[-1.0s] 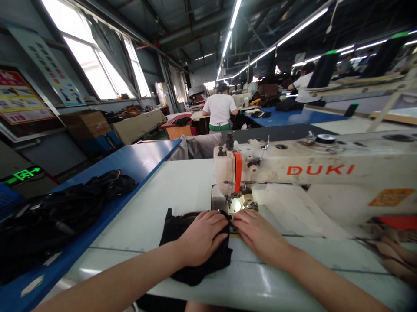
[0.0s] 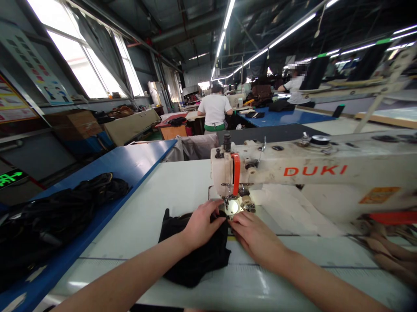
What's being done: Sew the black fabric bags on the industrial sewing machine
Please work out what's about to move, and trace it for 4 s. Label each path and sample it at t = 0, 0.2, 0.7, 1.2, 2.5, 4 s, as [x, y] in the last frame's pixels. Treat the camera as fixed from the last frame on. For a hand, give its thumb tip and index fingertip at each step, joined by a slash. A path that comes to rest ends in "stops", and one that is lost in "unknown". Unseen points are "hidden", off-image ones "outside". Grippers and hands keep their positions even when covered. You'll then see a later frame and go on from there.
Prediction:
left hand: [222, 219]/[225, 207] [220, 218]/[226, 216] [220, 218]/[224, 216] [223, 220]/[222, 222] [223, 215]/[219, 217] [225, 215]/[218, 210]
right hand: [236, 230]/[228, 227] [236, 231]/[227, 227] [233, 215]/[229, 215] [225, 215]/[223, 221] [232, 245]/[222, 230] [235, 226]/[229, 224]

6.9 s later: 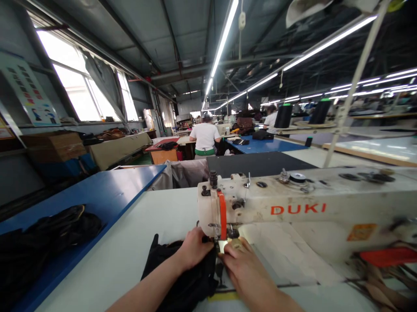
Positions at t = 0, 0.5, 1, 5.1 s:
left hand: [210, 244]/[217, 235] [213, 235]/[215, 228] [210, 236]/[214, 232] unknown
right hand: [228, 264]/[220, 266] [226, 258]/[222, 263] [229, 261]/[222, 264] outside

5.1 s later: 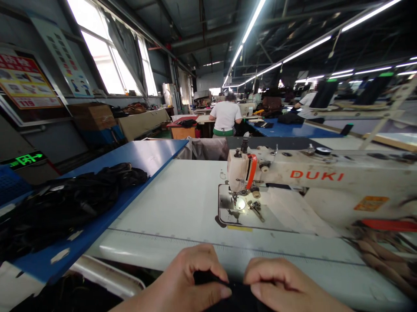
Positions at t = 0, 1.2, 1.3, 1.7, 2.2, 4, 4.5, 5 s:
black fabric bag with white labels: [233, 296] [233, 283] [231, 284] [231, 282] [168, 260] [211, 204] stops
left hand: [231, 293]/[229, 290] [218, 251]/[215, 260] [220, 252]/[217, 261] [220, 251]/[221, 256] [199, 219]/[203, 229] unknown
right hand: [253, 286]/[249, 298] [252, 257]/[248, 262] [255, 273]/[244, 253] [251, 258]/[253, 280] [198, 267]/[214, 274] [241, 218]/[234, 217] [242, 217]/[236, 219] [243, 218]/[237, 221]

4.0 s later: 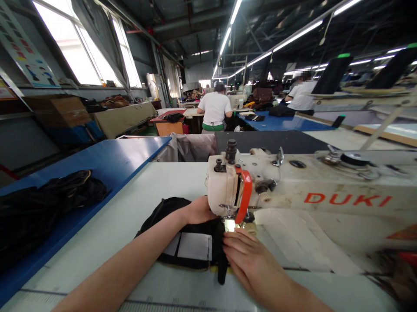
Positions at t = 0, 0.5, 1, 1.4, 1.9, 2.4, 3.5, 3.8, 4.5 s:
right hand: [229, 256]/[219, 253] [229, 255]/[222, 257] [231, 259]/[223, 262] [232, 260]/[223, 262] [236, 266]/[222, 260] [235, 268]/[223, 265] [236, 269]/[225, 267] [235, 269]/[224, 266] [233, 254]/[227, 257]

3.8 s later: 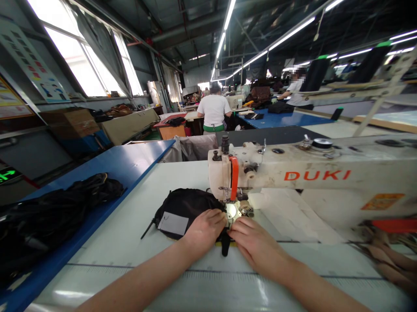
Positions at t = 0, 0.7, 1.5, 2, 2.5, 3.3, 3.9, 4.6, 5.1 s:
black fabric bag with white labels: [189, 214] [189, 214] [190, 208] [189, 208] [191, 204] [189, 203] [172, 253] [184, 249] [158, 252]
left hand: [226, 228]/[229, 223] [219, 226]/[229, 221] [217, 221]/[228, 216] [218, 221]/[228, 217] [217, 213]/[227, 212] [215, 211]/[224, 210] [145, 241]/[154, 230] [143, 233]/[150, 227] [119, 226]/[125, 226]
right hand: [236, 241]/[227, 240] [234, 230]/[229, 234] [233, 226]/[225, 223] [233, 225]/[225, 224] [235, 224]/[228, 221] [238, 225]/[229, 222] unknown

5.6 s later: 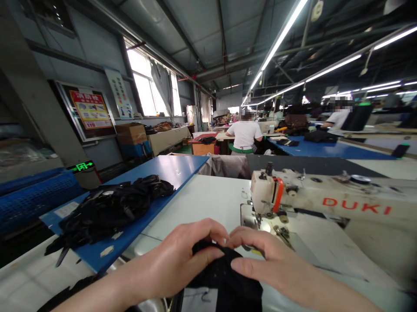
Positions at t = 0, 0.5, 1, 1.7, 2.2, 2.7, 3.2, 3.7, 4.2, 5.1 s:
black fabric bag with white labels: [222, 281] [236, 300] [244, 295] [250, 299] [254, 298] [240, 299] [197, 234] [223, 248] [223, 244] [230, 229]
left hand: [219, 251]/[228, 246] [226, 269]/[237, 261] [229, 267]/[233, 270] [233, 274]/[237, 282] [239, 291]/[232, 287] [224, 278]/[218, 282] [228, 214]/[228, 215] [251, 233]/[253, 235] [252, 232]/[254, 232] unknown
right hand: [236, 263]/[230, 253] [247, 273]/[247, 278] [262, 273]/[251, 274] [267, 291]/[270, 298] [271, 275]/[271, 289] [262, 284]/[259, 296] [227, 236]/[231, 240] [258, 254]/[259, 258] [259, 248]/[254, 248] [266, 238]/[264, 241]

